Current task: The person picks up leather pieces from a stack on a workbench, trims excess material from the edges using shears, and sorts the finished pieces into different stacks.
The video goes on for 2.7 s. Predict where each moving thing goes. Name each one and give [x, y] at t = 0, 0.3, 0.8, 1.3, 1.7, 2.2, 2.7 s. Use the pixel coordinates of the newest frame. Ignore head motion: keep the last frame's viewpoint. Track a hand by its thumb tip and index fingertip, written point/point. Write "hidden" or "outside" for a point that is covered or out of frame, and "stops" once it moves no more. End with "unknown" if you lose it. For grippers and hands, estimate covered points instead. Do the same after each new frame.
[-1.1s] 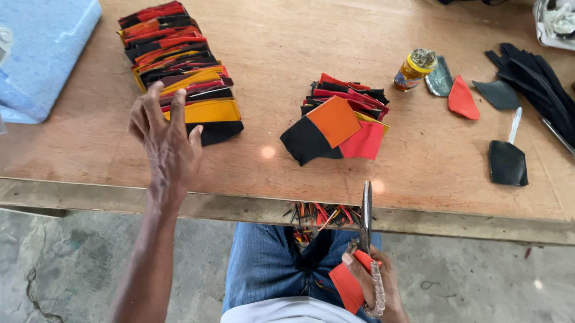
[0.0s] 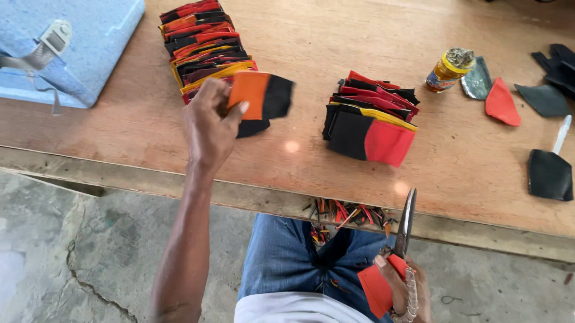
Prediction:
orange and black leather piece: [261, 96] [231, 113] [238, 107] [238, 107] [238, 107] [238, 107] hidden
red and black leather piece: [371, 139] [371, 139] [371, 139] [371, 139] [377, 141] [304, 133] [245, 113]
left hand: [248, 101]/[233, 94] [219, 132]/[196, 114] [252, 133]/[227, 85] [312, 132]/[302, 94] [360, 156]/[383, 120] [289, 132]/[302, 123] [268, 116]/[258, 90]

